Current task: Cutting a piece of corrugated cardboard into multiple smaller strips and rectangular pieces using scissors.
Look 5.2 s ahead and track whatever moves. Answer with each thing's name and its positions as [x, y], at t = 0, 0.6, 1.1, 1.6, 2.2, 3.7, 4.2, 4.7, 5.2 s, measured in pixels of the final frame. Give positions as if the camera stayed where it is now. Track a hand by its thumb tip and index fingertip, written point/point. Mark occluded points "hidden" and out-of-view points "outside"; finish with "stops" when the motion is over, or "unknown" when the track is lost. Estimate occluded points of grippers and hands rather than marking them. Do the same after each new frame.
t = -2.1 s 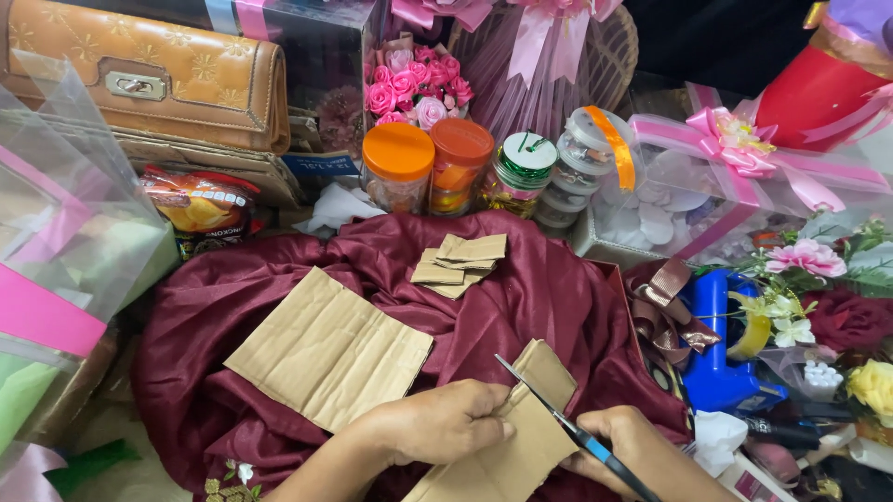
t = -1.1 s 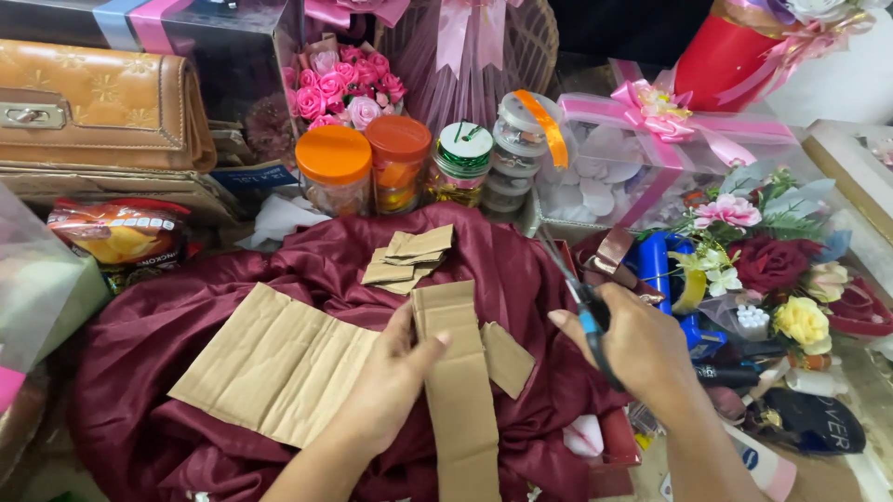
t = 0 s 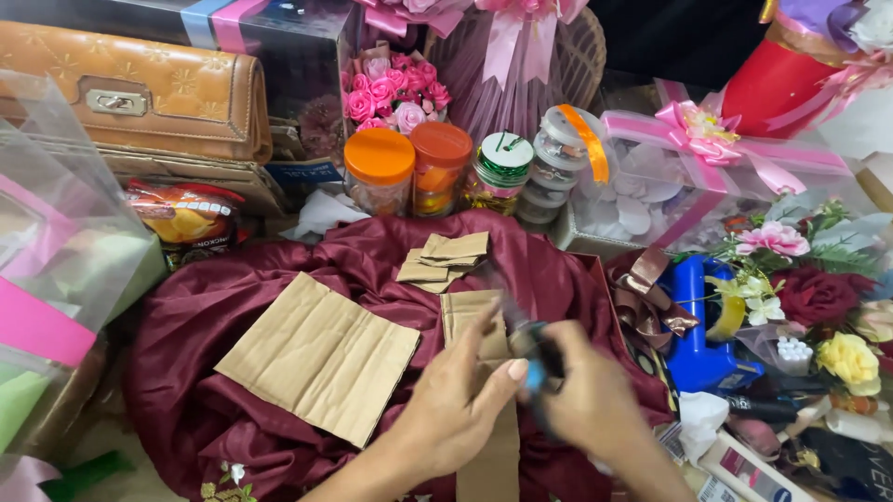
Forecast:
blue-and-black scissors: [525, 339] [560, 317] [562, 332] [561, 334] [561, 334] [561, 334] [561, 334] [555, 333] [557, 326]
large cardboard sheet: [320, 358] [320, 358] [320, 358] [320, 358] [320, 358] [335, 357] [317, 340] [372, 283] [404, 274]
small cardboard rectangle: [535, 367] [535, 367] [535, 367] [546, 363] [526, 237] [466, 251] [456, 247] stops
stack of small cardboard pieces: [442, 261] [460, 260] [454, 251] [460, 243] [515, 252] [449, 266] [468, 274] stops
left hand: [515, 358]/[499, 300] [437, 310]/[460, 241] [455, 284]/[450, 238] [447, 267]/[453, 237] [482, 242]/[514, 221] [315, 354]/[293, 269] [283, 320]/[269, 260] [321, 268]/[320, 243] [353, 269]/[350, 249]
right hand: [524, 379]/[541, 336] [553, 344]/[588, 323] [569, 342]/[579, 326] [554, 372]/[547, 332] [544, 234]/[523, 223] [478, 254]/[486, 220] [500, 241]/[509, 218] [565, 356]/[575, 318] [562, 353]/[582, 320]

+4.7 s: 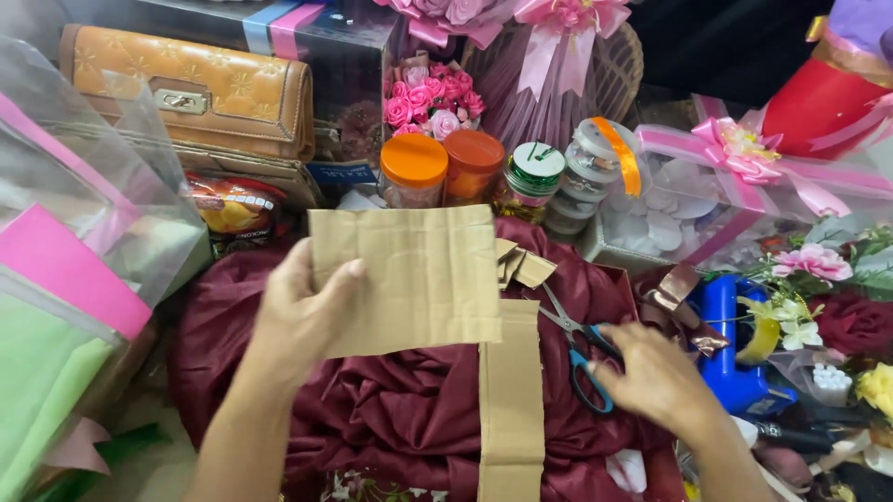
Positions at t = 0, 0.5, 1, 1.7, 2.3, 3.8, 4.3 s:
blue-and-black scissors: [579, 340] [581, 334] [591, 340] [695, 360] [594, 357] hidden hidden
large cardboard sheet: [406, 279] [436, 272] [435, 253] [394, 224] [391, 235] [395, 230] [412, 232]
small cardboard rectangle: [486, 249] [486, 249] [486, 249] [486, 249] [486, 249] [458, 257] [449, 257]
left hand: [359, 262]/[358, 239] [388, 265]/[385, 247] [404, 271]/[394, 247] [368, 252]/[353, 228] [373, 258]/[352, 235] [376, 254]/[362, 237] [392, 261]/[382, 246]
right hand: [588, 364]/[600, 327] [584, 361]/[607, 330] [611, 370]/[628, 349] [673, 404]/[698, 382] [588, 388]/[602, 393] [485, 264]/[478, 259] [481, 261]/[480, 262]

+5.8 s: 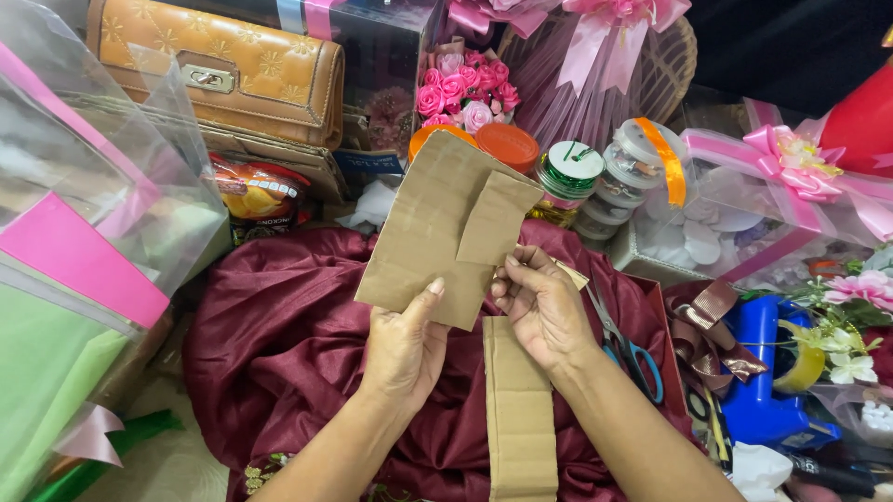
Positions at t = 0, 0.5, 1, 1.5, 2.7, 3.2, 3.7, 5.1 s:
large cardboard sheet: [444, 230] [447, 233] [421, 232] [418, 232] [434, 227] [435, 226] [411, 206] [464, 259]
small cardboard rectangle: [498, 219] [505, 218] [511, 208] [515, 264] [512, 256] stops
left hand: [444, 275]/[423, 250] [453, 278]/[431, 250] [426, 272]/[407, 251] [412, 260]/[400, 248] [427, 261]/[413, 249] [425, 263]/[411, 248] [402, 249]/[393, 233] [447, 281]/[448, 267]
right hand: [507, 258]/[511, 256] [508, 259]/[511, 259] [527, 250]/[527, 250] [551, 257]/[547, 260] unknown

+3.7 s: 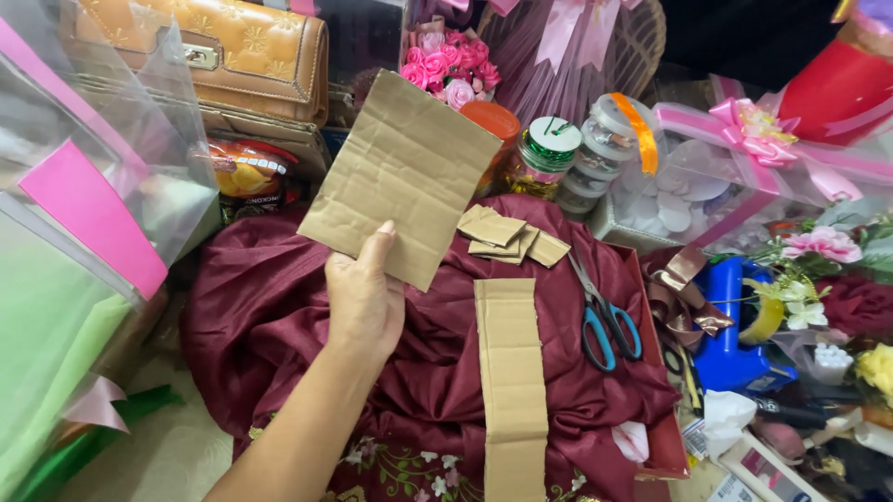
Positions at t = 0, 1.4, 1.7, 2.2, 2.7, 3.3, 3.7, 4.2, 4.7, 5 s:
blue-and-black scissors: [596, 305] [609, 309] [611, 312] [634, 303] [629, 297] [637, 315] [606, 314] [618, 309] [599, 328] [598, 326]
large cardboard sheet: [400, 179] [455, 232] [457, 234] [453, 225] [449, 211] [480, 204] [474, 214] [435, 174] [509, 203] [493, 196]
left hand: [394, 220]/[383, 207] [439, 251]/[438, 239] [439, 252]/[438, 239] [434, 249]/[433, 233] [428, 241]/[423, 223] [453, 237]/[445, 213] [451, 244]/[452, 226] [417, 221]/[408, 196] [465, 241]/[466, 218] [456, 235]/[454, 210]

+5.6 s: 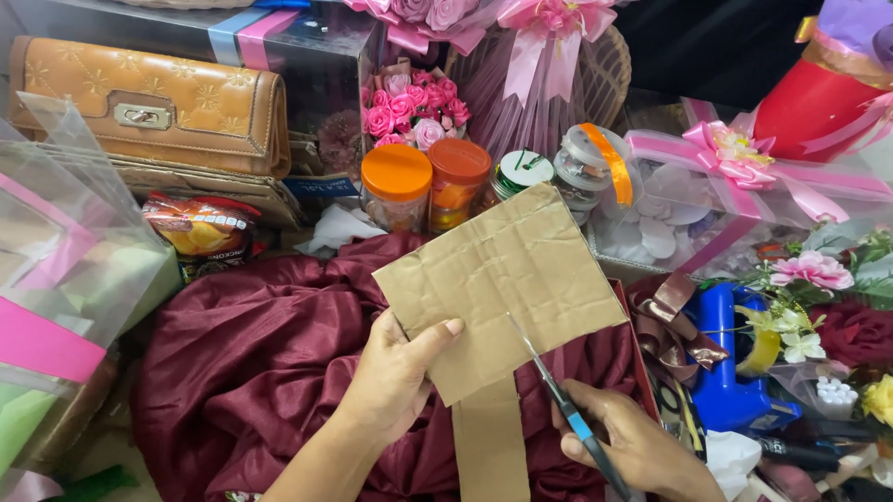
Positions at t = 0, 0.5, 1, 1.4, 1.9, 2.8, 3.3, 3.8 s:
blue-and-black scissors: [561, 399] [568, 382] [569, 354] [485, 331] [582, 246] [476, 240] [457, 225] [464, 223]
long cardboard strip: [490, 439] [490, 439] [490, 439] [490, 439] [519, 408] [409, 362] stops
large cardboard sheet: [501, 290] [426, 245] [381, 269] [354, 292] [335, 296] stops
left hand: [459, 322]/[464, 299] [399, 284]/[396, 251] [360, 276]/[325, 229] [334, 292]/[264, 213] [505, 382]/[487, 339] [405, 324]/[416, 286] [409, 335]/[423, 303] [415, 339]/[431, 303]
right hand: [559, 443]/[559, 431] [561, 411]/[565, 397] [551, 387]/[537, 346] [518, 350]/[509, 336] [546, 310]/[550, 281] [504, 280]/[507, 256] [472, 254]/[475, 227] [486, 252]/[490, 227]

